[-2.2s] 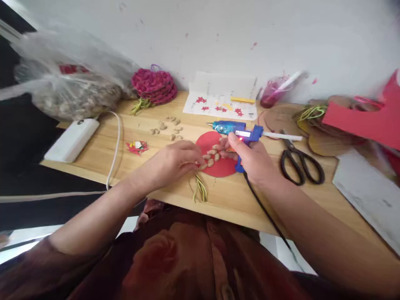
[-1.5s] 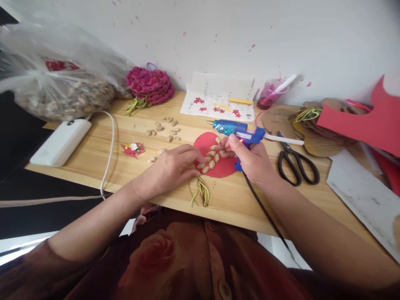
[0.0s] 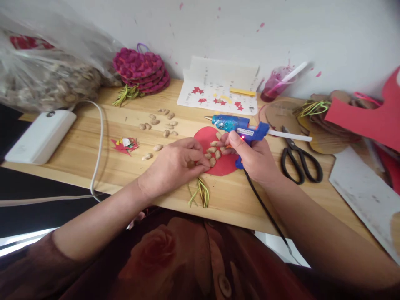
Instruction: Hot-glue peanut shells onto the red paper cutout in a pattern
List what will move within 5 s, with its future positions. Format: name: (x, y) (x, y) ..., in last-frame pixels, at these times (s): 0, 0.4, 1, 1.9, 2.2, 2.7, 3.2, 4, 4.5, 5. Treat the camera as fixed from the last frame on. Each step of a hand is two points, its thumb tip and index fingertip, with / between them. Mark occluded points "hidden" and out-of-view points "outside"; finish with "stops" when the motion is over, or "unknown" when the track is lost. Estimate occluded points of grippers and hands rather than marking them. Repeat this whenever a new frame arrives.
blue hot glue gun: (239, 127) (241, 127) (241, 128) (259, 118) (255, 119) (252, 120) (252, 121) (254, 120) stops
left hand: (207, 165)/(211, 168) (202, 157)/(206, 159) (209, 164)/(205, 158) (205, 155)/(201, 157) (203, 166)/(208, 165) (204, 190)/(217, 174) (207, 186)/(215, 174) (206, 186)/(215, 175) (206, 187)/(217, 177) (198, 178)/(217, 170)
right hand: (230, 132)/(224, 139) (231, 132)/(225, 139) (230, 133)/(225, 138) (249, 121)/(240, 130) (246, 123)/(238, 132) (243, 125)/(236, 131) (242, 126)/(235, 133) (245, 124)/(237, 133) (245, 123)/(239, 132) (246, 123)/(239, 130)

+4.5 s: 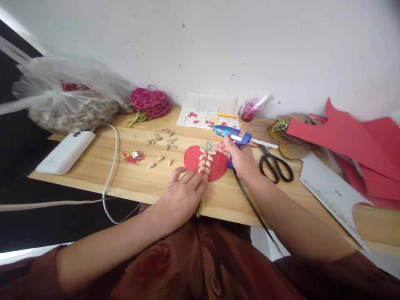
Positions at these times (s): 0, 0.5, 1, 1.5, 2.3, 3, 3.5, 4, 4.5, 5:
left hand: (199, 187)/(208, 179) (193, 178)/(207, 172) (199, 177)/(208, 170) (201, 174)/(208, 170) (202, 170)/(208, 166) (207, 165)/(210, 161) (210, 160)/(214, 154) (197, 152)/(208, 145) (155, 159)/(158, 157) (167, 151)/(171, 151)

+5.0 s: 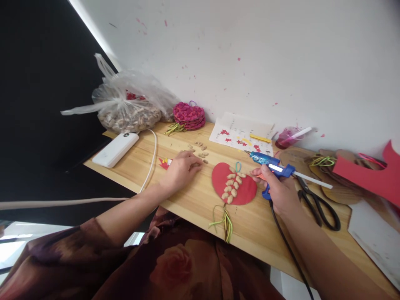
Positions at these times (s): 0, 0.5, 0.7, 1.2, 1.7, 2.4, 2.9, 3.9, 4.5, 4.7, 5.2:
left hand: (200, 165)/(203, 165) (205, 172)/(210, 171) (217, 190)/(222, 187) (219, 176)/(217, 174) (221, 124)/(216, 130) (203, 131)/(203, 131) (197, 131)/(191, 135) (194, 140)/(196, 142) (193, 141)/(195, 142) (192, 138)/(194, 140) (195, 137)/(193, 140)
right hand: (262, 165)/(258, 171) (263, 164)/(260, 169) (262, 165)/(260, 168) (268, 162)/(262, 168) (267, 162)/(262, 168) (269, 160)/(264, 167) (266, 161)/(262, 167) (262, 162)/(260, 168) stops

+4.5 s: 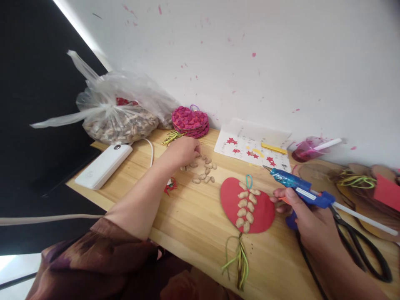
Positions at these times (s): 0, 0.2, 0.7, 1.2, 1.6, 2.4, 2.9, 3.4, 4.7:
left hand: (195, 153)/(197, 154) (194, 150)/(196, 151) (198, 149)/(195, 152) (205, 146)/(196, 154) (206, 158)/(208, 159) (206, 160)/(209, 161) (205, 153)/(210, 157) (206, 160)/(210, 161) (194, 164)/(198, 164)

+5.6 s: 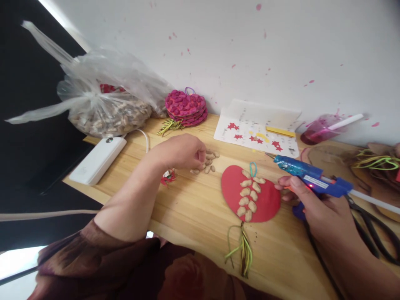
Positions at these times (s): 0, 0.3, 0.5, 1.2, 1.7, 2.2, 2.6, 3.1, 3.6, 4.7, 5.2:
blue hot glue gun: (308, 174) (307, 173) (307, 172) (308, 174) (307, 174) (307, 175) (306, 174) (308, 173) (343, 184) (331, 202) (329, 201)
peanut shell: hidden hidden hidden hidden hidden hidden hidden hidden (244, 146) (264, 165) (263, 167)
left hand: (199, 165)/(201, 165) (195, 158)/(201, 161) (192, 152)/(199, 153) (196, 156)/(199, 158) (193, 151)/(199, 154) (195, 155)/(200, 157) (194, 156)/(199, 157) (196, 155)/(197, 159) (246, 148)/(235, 151) (269, 168)/(258, 163) (268, 169)/(258, 165)
right hand: (287, 178)/(284, 179) (288, 177)/(284, 179) (287, 177)/(284, 178) (289, 177)/(283, 178) (288, 177)/(284, 180) (289, 177)/(285, 181) (287, 178)/(284, 178) (289, 177)/(284, 179) (324, 187)/(301, 189) (311, 210)/(292, 219) (309, 209)/(294, 223)

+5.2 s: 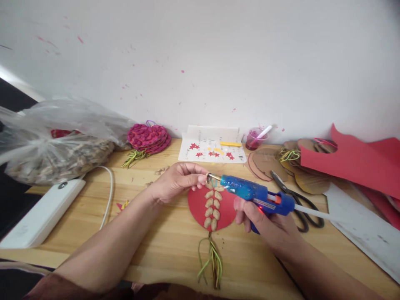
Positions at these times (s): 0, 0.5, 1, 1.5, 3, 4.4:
peanut shell: (208, 178) (208, 179) (208, 178) (208, 177) (204, 171) (204, 171)
left hand: (209, 179)/(208, 177) (209, 179)/(208, 177) (208, 179)/(207, 177) (208, 179)/(207, 176) (204, 171)/(202, 172) (203, 171)/(202, 170)

